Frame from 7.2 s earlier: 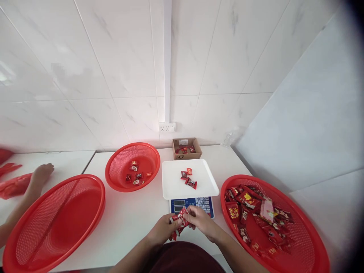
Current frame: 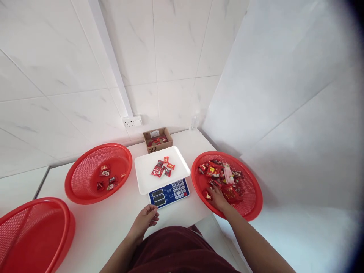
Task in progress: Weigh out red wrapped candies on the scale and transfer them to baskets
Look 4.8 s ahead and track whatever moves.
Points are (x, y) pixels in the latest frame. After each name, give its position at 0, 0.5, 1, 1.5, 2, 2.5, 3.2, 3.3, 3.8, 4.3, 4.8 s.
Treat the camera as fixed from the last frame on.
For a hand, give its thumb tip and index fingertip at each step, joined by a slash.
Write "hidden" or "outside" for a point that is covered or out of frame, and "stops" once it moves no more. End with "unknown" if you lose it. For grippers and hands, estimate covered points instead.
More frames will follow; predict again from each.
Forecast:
red plastic mesh basket: (98, 173) (98, 173) (98, 173) (98, 173) (98, 173) (98, 173) (98, 173) (98, 173) (98, 173) (98, 173) (95, 239)
red plastic mesh basket: (30, 239) (30, 239) (30, 239) (30, 239) (30, 239) (30, 239) (30, 239) (30, 239) (30, 239) (19, 224) (14, 218)
left hand: (159, 207)/(158, 210) (159, 208)/(158, 210) (157, 191)/(159, 188) (172, 174)/(169, 165) (172, 170)/(172, 167) (172, 170)/(173, 167) (171, 182)/(171, 174) (171, 182)/(170, 175) (155, 179)/(153, 171) unknown
right hand: (207, 199)/(206, 188) (218, 189)/(214, 180) (195, 188)/(198, 178) (193, 190)/(196, 180) stops

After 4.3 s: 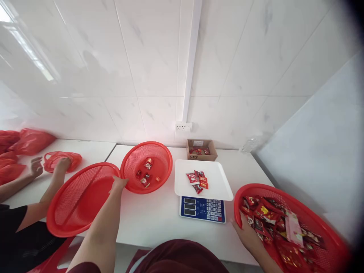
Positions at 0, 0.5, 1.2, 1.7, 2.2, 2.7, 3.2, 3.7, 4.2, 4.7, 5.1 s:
red plastic mesh basket: (147, 167) (137, 207) (93, 204) (84, 197) (92, 192) stops
red plastic mesh basket: (102, 175) (106, 166) (148, 159) (148, 159) (148, 166) (150, 172) stops

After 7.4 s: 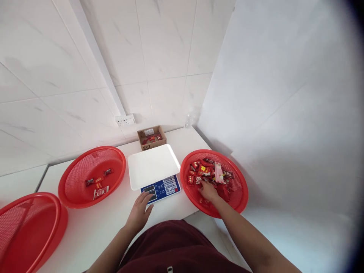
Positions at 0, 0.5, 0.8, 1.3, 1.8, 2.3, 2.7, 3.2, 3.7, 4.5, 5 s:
red candy packet with white picture: hidden hidden hidden hidden hidden hidden hidden hidden hidden (153, 174) (141, 175)
left hand: (150, 204)/(153, 196) (155, 207)/(157, 199) (158, 209)/(160, 201) (155, 207)/(157, 199) (146, 203)/(150, 196) (142, 205)/(146, 198) (148, 201)/(152, 195) (157, 171)/(166, 176) (148, 182)/(153, 187) (137, 186)/(142, 190) (143, 189)/(145, 193)
right hand: (200, 189)/(198, 180) (194, 189)/(191, 188) (201, 187)/(201, 178) (202, 185)/(200, 181) (205, 193)/(204, 185) (208, 190)/(204, 183) (212, 175)/(217, 172) (164, 174)/(164, 167) (147, 195)/(142, 189) (165, 156)/(164, 158) (142, 194)/(143, 194)

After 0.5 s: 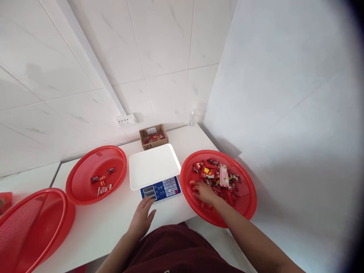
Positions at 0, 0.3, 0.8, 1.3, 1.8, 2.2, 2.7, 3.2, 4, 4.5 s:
red candy packet with white picture: hidden hidden hidden hidden hidden hidden hidden hidden (152, 175) (139, 177)
left hand: (153, 210)/(155, 201) (155, 212)/(158, 203) (152, 209)/(155, 201) (143, 205)/(148, 198) (139, 206)/(144, 200) (144, 204)/(150, 197) (153, 174)/(163, 179) (146, 184)/(150, 190) (134, 188)/(139, 192) (140, 192)/(141, 195)
right hand: (195, 193)/(193, 190) (203, 191)/(204, 181) (204, 188)/(202, 184) (207, 197)/(207, 189) (210, 194)/(207, 186) (214, 179)/(220, 176) (159, 178)/(161, 170) (143, 198)/(139, 191) (164, 158)/(164, 159) (138, 197)/(140, 196)

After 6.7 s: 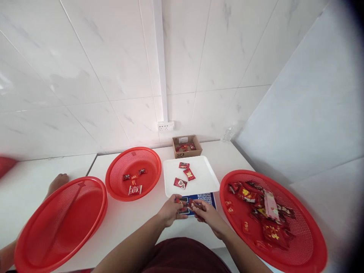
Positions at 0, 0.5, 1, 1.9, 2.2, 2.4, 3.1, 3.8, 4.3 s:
red plastic mesh basket: (134, 174) (134, 174) (134, 174) (134, 174) (134, 174) (134, 174) (135, 174) (138, 191) (136, 199)
small red wrapped candy: (183, 203) (178, 170) stops
dark red candy packet: (197, 206) (202, 202) (190, 186) (192, 183) (192, 182) (194, 182) stops
left hand: (186, 204)/(182, 197) (179, 191)/(174, 180) (165, 216)/(164, 210) (161, 219)/(161, 214) (162, 219)/(162, 214) (165, 219)/(165, 214) (139, 191)/(142, 196) (116, 211)/(106, 208) (109, 203)/(101, 203)
right hand: (191, 206)/(191, 203) (199, 203)/(199, 198) (189, 196)/(186, 186) (177, 175)/(176, 166) (190, 184)/(187, 174) (200, 184)/(195, 178) (216, 202)/(213, 196) (218, 205)/(218, 196) (219, 205)/(218, 195)

